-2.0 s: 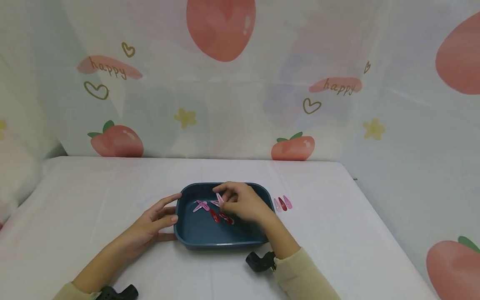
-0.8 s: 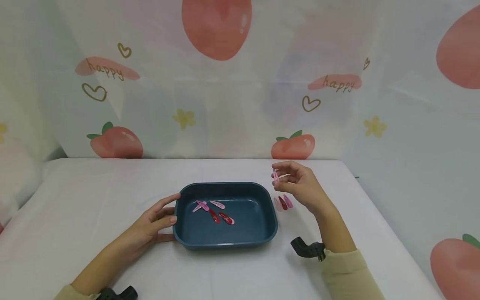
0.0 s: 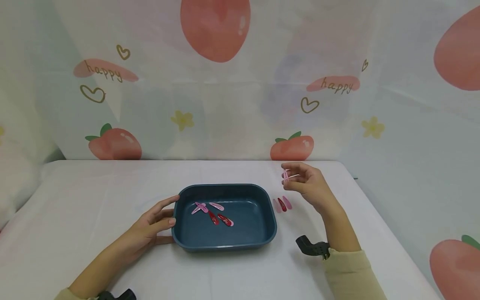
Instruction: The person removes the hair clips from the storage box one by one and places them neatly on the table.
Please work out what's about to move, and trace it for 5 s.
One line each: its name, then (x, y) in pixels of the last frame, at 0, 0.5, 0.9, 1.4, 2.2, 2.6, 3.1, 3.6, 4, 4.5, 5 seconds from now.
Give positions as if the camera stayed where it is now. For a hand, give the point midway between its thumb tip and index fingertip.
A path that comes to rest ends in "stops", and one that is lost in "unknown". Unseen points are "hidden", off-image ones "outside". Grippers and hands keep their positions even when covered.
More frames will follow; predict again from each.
light pink hair clip: (286, 175) (290, 178) (292, 181) (293, 187) (291, 197) stops
right hand: (291, 174) (295, 176) (297, 178) (298, 185) (298, 193) (298, 194) (293, 187) (267, 176) (252, 174) (236, 190) (230, 202)

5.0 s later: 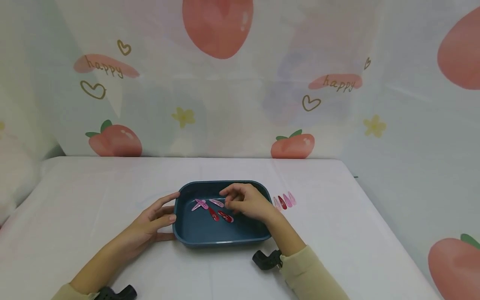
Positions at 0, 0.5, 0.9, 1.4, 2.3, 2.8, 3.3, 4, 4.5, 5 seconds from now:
red hair clip: (225, 216) (225, 216) (223, 215) (224, 212) (226, 196) (236, 182) (251, 186) (265, 182) (276, 178) (283, 177)
right hand: (231, 200) (230, 208) (230, 213) (231, 211) (232, 194) (242, 181) (258, 179) (272, 175) (284, 172) (291, 171)

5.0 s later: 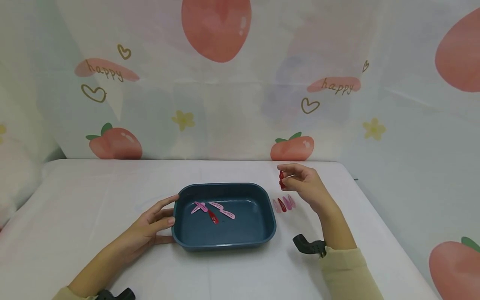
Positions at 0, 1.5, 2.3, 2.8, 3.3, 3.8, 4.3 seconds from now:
red hair clip: (282, 179) (294, 191) (295, 198) stops
right hand: (290, 173) (299, 185) (301, 192) (301, 193) (292, 181) (270, 178) (240, 187)

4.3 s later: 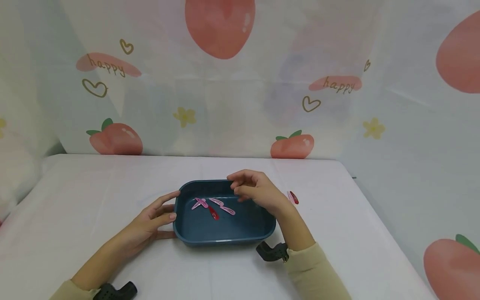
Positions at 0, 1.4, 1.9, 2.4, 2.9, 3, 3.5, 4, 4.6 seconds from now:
light pink hair clip: (228, 210) (228, 210) (228, 213) (226, 210) (225, 198) (228, 196) (245, 191) (265, 184) (279, 180)
right hand: (240, 184) (234, 205) (234, 209) (233, 208) (234, 193) (237, 190) (250, 188) (270, 179) (284, 175)

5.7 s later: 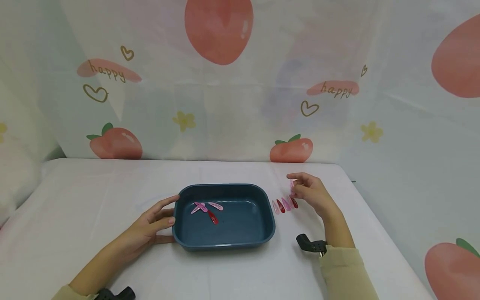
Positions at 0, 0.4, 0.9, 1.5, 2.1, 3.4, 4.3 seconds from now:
light pink hair clip: (293, 187) (297, 192) (297, 196) (298, 199) stops
right hand: (299, 181) (302, 185) (302, 190) (303, 193) (299, 186) (229, 189) (217, 215)

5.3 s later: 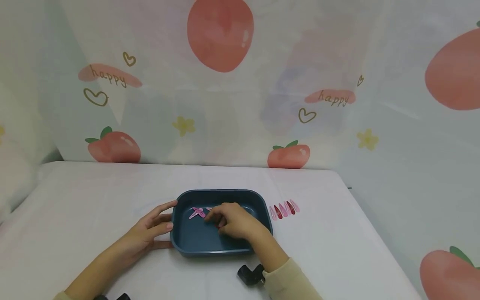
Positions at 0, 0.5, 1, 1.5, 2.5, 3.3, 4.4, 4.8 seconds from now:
red hair clip: (211, 220) (216, 217) (253, 198) (273, 190) (284, 187) (294, 190) (300, 198) (300, 202)
right hand: (221, 225) (220, 219) (256, 195) (278, 184) (289, 181) (299, 182) (305, 189) (305, 192)

